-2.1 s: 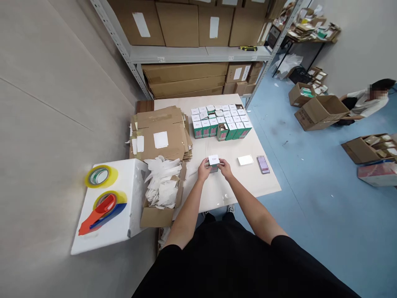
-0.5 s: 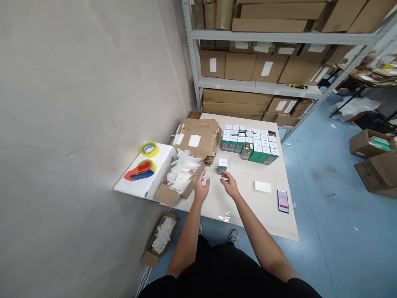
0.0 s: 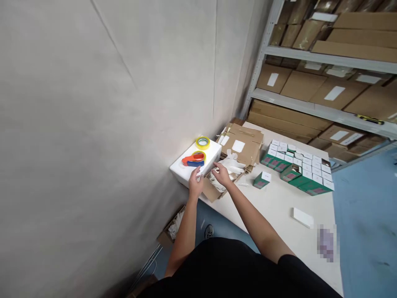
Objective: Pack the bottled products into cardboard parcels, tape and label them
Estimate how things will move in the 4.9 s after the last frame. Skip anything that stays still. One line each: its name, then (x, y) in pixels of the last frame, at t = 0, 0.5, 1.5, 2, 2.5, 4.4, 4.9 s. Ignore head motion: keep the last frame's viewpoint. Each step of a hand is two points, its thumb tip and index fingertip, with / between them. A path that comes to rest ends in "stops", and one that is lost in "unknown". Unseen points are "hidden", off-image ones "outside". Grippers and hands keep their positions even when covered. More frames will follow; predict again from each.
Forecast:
orange and blue tape dispenser: (195, 159) (195, 161) (289, 207) (304, 245) (316, 250) (307, 233) (307, 233)
left hand: (202, 175)/(201, 166) (171, 178)/(169, 171) (271, 181)/(272, 175) (291, 204)/(292, 198) (308, 205)/(306, 198) (226, 144)/(223, 141) (233, 139)/(234, 137)
right hand: (212, 170)/(211, 163) (196, 167)/(194, 164) (284, 216)/(284, 210) (303, 251)/(301, 245) (310, 245)/(313, 240) (241, 157)/(241, 152) (246, 156)/(246, 151)

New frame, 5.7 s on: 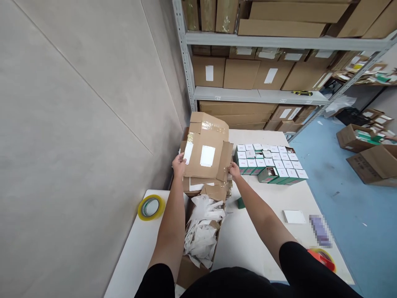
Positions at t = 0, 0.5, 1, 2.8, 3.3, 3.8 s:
brown cardboard carton with white labels: (208, 151) (226, 147) (283, 171) (344, 282) (335, 278) (301, 265)
left hand: (186, 159)/(185, 153) (201, 160)/(198, 150) (244, 179)/(240, 167) (285, 216)/(271, 207) (269, 232)/(262, 221) (268, 257)/(253, 237)
right hand: (227, 166)/(227, 164) (254, 162)/(255, 156) (313, 200)/(314, 192) outside/(382, 296) (385, 288)/(373, 274) (328, 249)/(318, 236)

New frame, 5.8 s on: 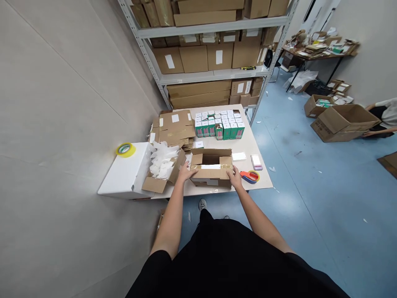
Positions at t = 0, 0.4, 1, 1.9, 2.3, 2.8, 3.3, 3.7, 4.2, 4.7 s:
brown cardboard carton with white labels: (211, 168) (211, 168) (210, 169) (211, 171) (209, 173) (208, 172) (202, 174) (207, 177) (205, 177) (214, 174)
left hand: (197, 169)/(189, 160) (197, 157)/(195, 150) (195, 164)/(190, 160) (198, 167)/(191, 163) (195, 170)/(189, 167) (194, 170)/(188, 166) (188, 171)/(183, 168) (193, 173)/(188, 169) (190, 173)/(187, 170) (201, 171)/(198, 169)
right hand: (228, 171)/(232, 165) (228, 171)/(235, 164) (226, 170)/(228, 162) (225, 166)/(228, 162) (224, 166)/(227, 166) (224, 168)/(227, 167) (219, 169)/(222, 169) (223, 171)/(226, 171) (222, 172)/(224, 172) (228, 167)/(231, 167)

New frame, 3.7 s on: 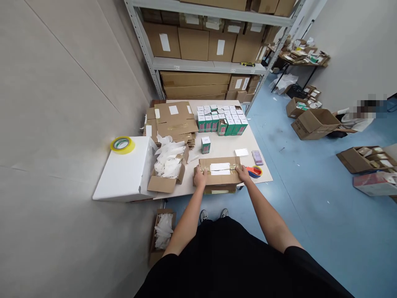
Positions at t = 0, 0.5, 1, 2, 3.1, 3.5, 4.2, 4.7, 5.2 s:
orange and blue tape dispenser: (254, 172) (254, 172) (254, 172) (252, 170) (246, 159) (228, 165) stops
left hand: (204, 170)/(197, 165) (201, 170)/(196, 167) (211, 167)/(206, 166) (214, 163)/(204, 159) (214, 164)/(204, 161) (212, 165)/(202, 161) (227, 156)/(225, 158) (228, 159)/(233, 160) (230, 158)/(230, 158)
right hand: (235, 167)/(236, 167) (233, 168)/(234, 168) (237, 163)/(238, 163) (259, 168)/(256, 165) (250, 163)/(249, 156) (230, 170)/(228, 163) (230, 175)/(228, 170) (233, 175)/(232, 173) (233, 174)/(231, 171)

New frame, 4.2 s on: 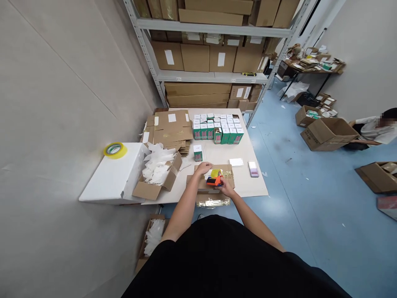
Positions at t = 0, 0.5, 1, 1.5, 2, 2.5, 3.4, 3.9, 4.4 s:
orange and blue tape dispenser: (215, 179) (214, 182) (214, 179) (215, 178) (217, 179) (223, 175) (207, 175) stops
left hand: (214, 166)/(213, 168) (213, 170)/(219, 172) (215, 169)/(215, 169) (215, 165)/(216, 166) (209, 159)/(210, 161) (205, 160)/(206, 161) (190, 175)/(191, 175) (193, 178)/(192, 178) (198, 175)/(199, 177)
right hand: (214, 187)/(214, 182) (217, 187)/(217, 186) (216, 187)/(215, 184) (217, 185)/(216, 182) (218, 187)/(216, 181) (223, 174)/(225, 177) (202, 174)/(211, 172) stops

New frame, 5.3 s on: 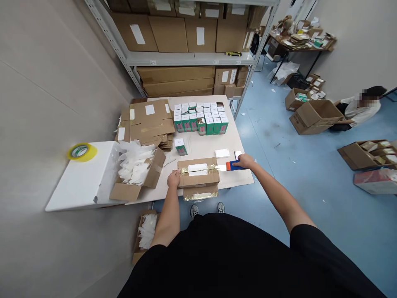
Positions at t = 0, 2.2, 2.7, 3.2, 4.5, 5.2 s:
orange and blue tape dispenser: (236, 165) (239, 175) stops
brown cardboard carton with white labels: (198, 176) (199, 174) (198, 175) (196, 176) (207, 158) (207, 165)
left hand: (179, 170)/(180, 173) (179, 171)/(179, 173) (179, 171)/(180, 173) (179, 171)/(180, 173) (189, 163)/(188, 159) (192, 173)/(187, 160)
right hand: (233, 164)/(238, 162) (222, 167)/(223, 171) (216, 170)/(218, 171) (213, 168)/(216, 173) (228, 166)/(230, 160) (226, 168)/(226, 161)

